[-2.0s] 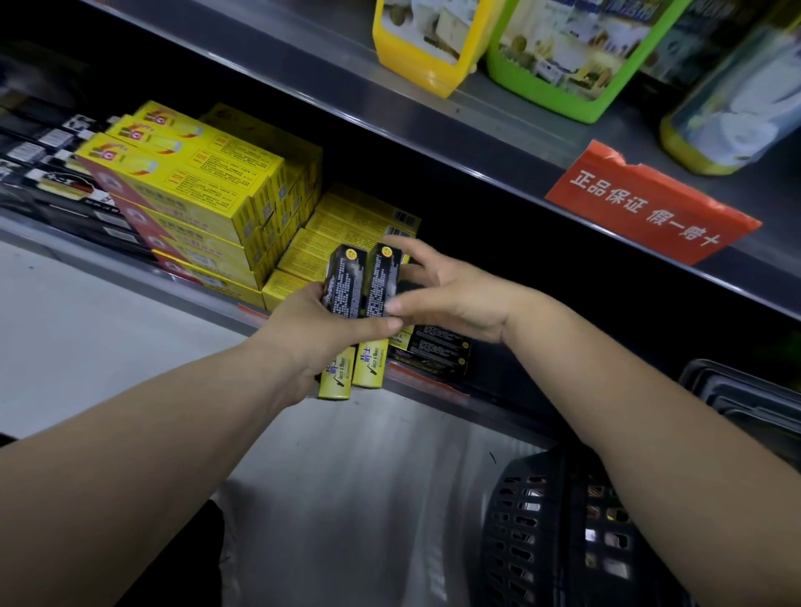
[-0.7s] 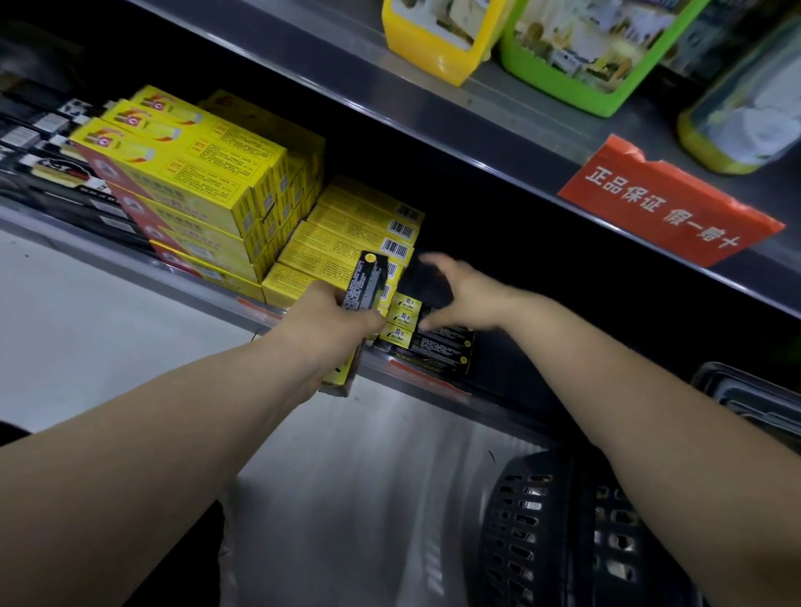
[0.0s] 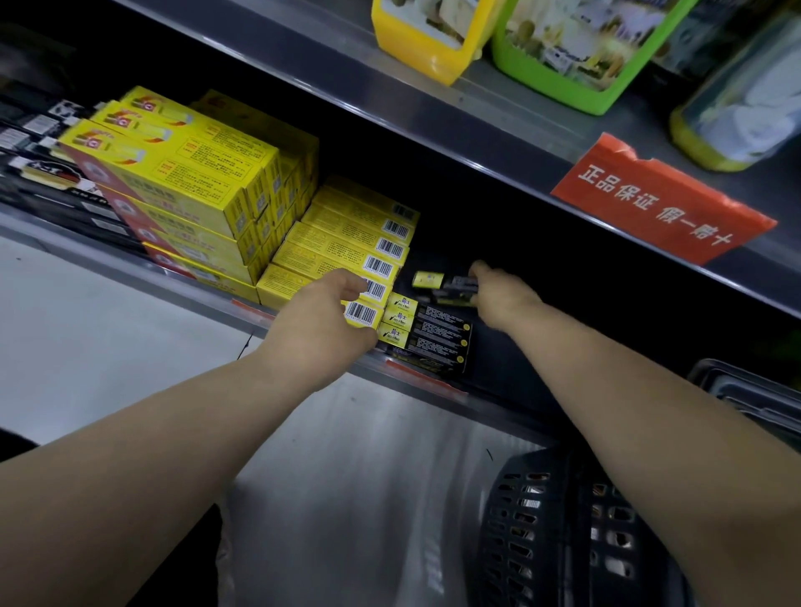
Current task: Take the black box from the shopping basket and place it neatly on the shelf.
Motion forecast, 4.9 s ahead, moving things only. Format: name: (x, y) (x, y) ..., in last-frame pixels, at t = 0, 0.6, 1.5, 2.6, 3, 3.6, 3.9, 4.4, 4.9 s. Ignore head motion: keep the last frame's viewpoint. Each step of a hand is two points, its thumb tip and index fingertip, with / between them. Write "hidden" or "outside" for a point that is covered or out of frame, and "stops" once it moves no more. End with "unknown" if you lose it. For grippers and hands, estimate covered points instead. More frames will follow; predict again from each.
black and yellow box: (447, 284) (431, 300) stops
black and yellow box: hidden hidden hidden (751, 532) outside (777, 585) (788, 596) (791, 587) (770, 596)
left hand: (376, 326)/(367, 278) (378, 326)/(374, 295) (741, 474)/(754, 447) outside/(798, 581) outside/(786, 560) outside/(771, 573) outside/(785, 589) outside/(793, 578) outside/(786, 600)
right hand: (478, 300)/(471, 276) (449, 323)/(448, 289) (675, 397)/(641, 379) outside outside outside outside outside outside/(787, 546)

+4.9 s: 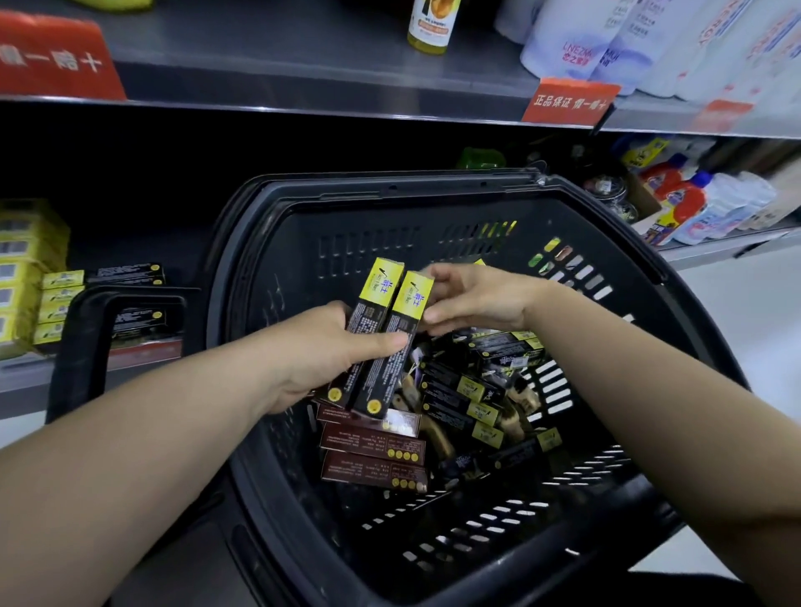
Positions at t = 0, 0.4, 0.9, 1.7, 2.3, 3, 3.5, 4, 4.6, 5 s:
black and yellow box: (362, 332) (355, 329) (344, 292) (3, 243) outside outside outside outside outside outside
black and yellow box: (393, 344) (386, 340) (377, 287) (66, 227) outside outside outside outside (118, 233) (108, 247)
black and yellow box: hidden hidden (408, 255) (210, 221) outside (98, 216) (113, 266) (110, 263) stops
left hand: (414, 344)/(394, 328) (414, 344)/(381, 331) (391, 278)/(370, 288) (89, 219)/(109, 222) outside outside outside outside outside outside
right hand: (420, 321)/(408, 293) (460, 388)/(457, 369) (405, 305)/(394, 286) (261, 113)/(269, 131) outside (128, 217)/(131, 201) (144, 265)/(125, 258) outside (146, 236)/(139, 226) (150, 261)/(120, 233)

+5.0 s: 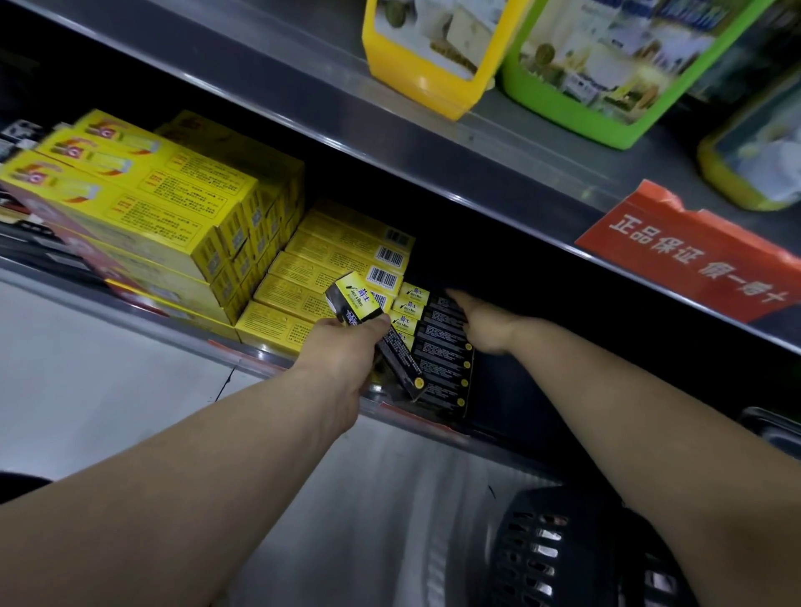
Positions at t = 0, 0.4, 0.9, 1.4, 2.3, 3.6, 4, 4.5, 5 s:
black and yellow box: (380, 335) (408, 325) (452, 272) (441, 288) stops
left hand: (390, 308)/(352, 315) (413, 305)/(386, 319) (410, 328)/(417, 332) (418, 336)/(424, 345) outside outside outside outside outside
right hand: (460, 332)/(443, 289) (407, 355)/(386, 309) (461, 275)/(454, 257) (466, 317)/(462, 282) outside outside outside/(764, 564) outside outside

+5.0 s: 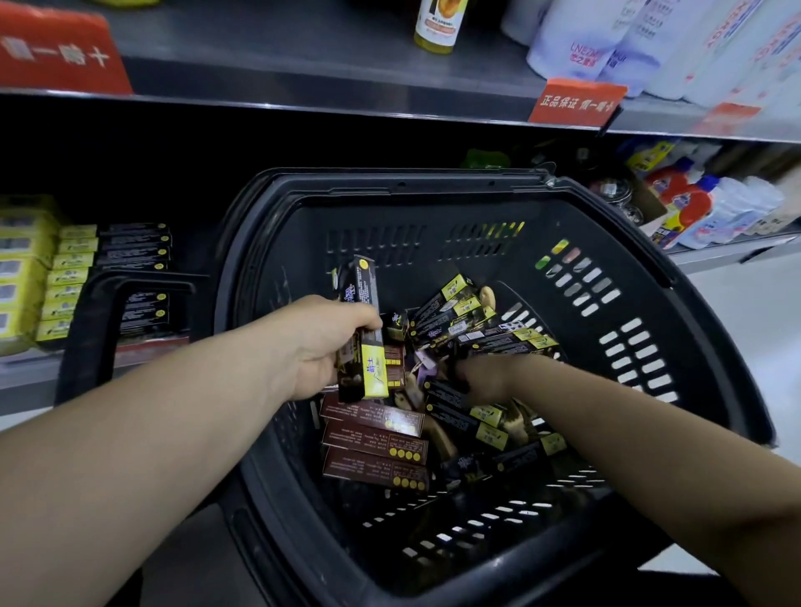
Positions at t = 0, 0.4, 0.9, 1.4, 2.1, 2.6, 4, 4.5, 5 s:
black and yellow box: (367, 328) (366, 325) (354, 329) (362, 333) (362, 323) (72, 266) outside outside outside
black and yellow box: hidden hidden (385, 325) (394, 334) (402, 316) (224, 266) outside outside outside
black and yellow box: hidden hidden hidden hidden (446, 334) (336, 243) (133, 212) (109, 214) hidden
left hand: (382, 331)/(383, 330) (385, 319)/(387, 322) (402, 328)/(393, 330) (412, 338)/(373, 315) (410, 301)/(391, 310) (234, 251)/(255, 243) outside outside (2, 240)/(17, 243)
right hand: (456, 405)/(458, 389) (466, 426)/(478, 409) (395, 355)/(378, 350) (461, 423)/(449, 406) (435, 331)/(418, 320) (310, 212)/(304, 161) (149, 206)/(147, 195) (138, 229)/(120, 203) outside

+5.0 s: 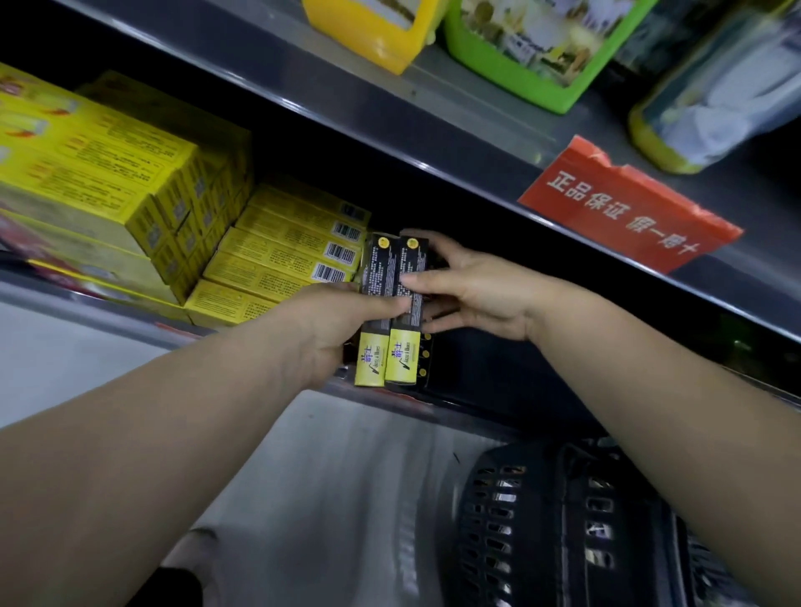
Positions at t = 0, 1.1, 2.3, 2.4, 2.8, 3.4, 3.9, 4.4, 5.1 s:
black and yellow box: (377, 310) (336, 290) (389, 329) (390, 329) (422, 350) (495, 398) (495, 398) (495, 398) hidden
black and yellow box: (407, 310) (383, 345) (389, 349) (389, 349) (389, 349) (389, 349) (389, 349) (389, 349) hidden
black and yellow box: hidden hidden hidden hidden hidden hidden hidden (759, 570) (706, 566)
left hand: (417, 307)/(405, 298) (361, 285)/(320, 267) (361, 354)/(358, 306) (365, 354)/(367, 310) (522, 395)/(533, 377) outside outside outside (777, 563)/(699, 532)
right hand: (397, 281)/(394, 242) (410, 380)/(415, 330) (427, 381)/(398, 313) (426, 380)/(399, 312) (506, 355)/(499, 305) (776, 603)/(770, 584) (746, 589)/(712, 541) outside/(734, 587) outside

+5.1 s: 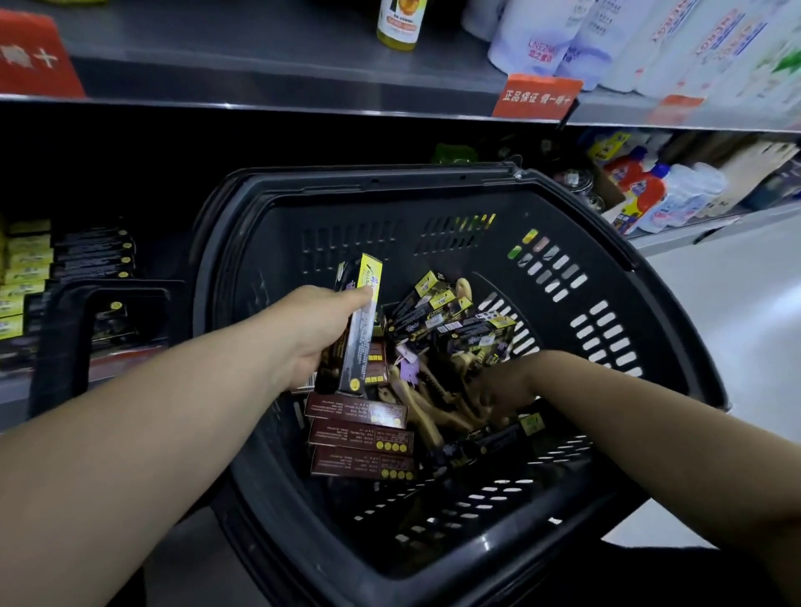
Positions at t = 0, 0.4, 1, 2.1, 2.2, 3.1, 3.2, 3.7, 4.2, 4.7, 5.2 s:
black and yellow box: (360, 324) (380, 354) (380, 350) (346, 288) (349, 300) (355, 326) (355, 324) (356, 325) (356, 323) (323, 283) outside
black and yellow box: (501, 437) (499, 433) (496, 429) (369, 276) (369, 286) (378, 317) (376, 317) (380, 320) (375, 318) (335, 264) outside
black and yellow box: hidden hidden hidden hidden hidden (463, 456) (466, 454) (478, 450) (477, 442) (427, 227) (130, 169)
left hand: (379, 288)/(365, 305) (401, 328)/(406, 343) (401, 325)/(403, 338) (356, 266)/(364, 283) (375, 279)/(373, 292) (388, 319)/(370, 306) (388, 319)/(368, 306) (389, 319)/(373, 306) (389, 317)/(373, 304) (354, 242)/(338, 250) outside/(39, 216)
right hand: (497, 418)/(478, 403) (505, 436)/(467, 427) (461, 430)/(468, 426) (395, 308)/(411, 308) (378, 332)/(382, 327) (457, 443)/(453, 435) (453, 436)/(449, 428) (465, 452)/(451, 434) (441, 451)/(447, 437) (427, 215)/(427, 191) (141, 172)/(217, 170)

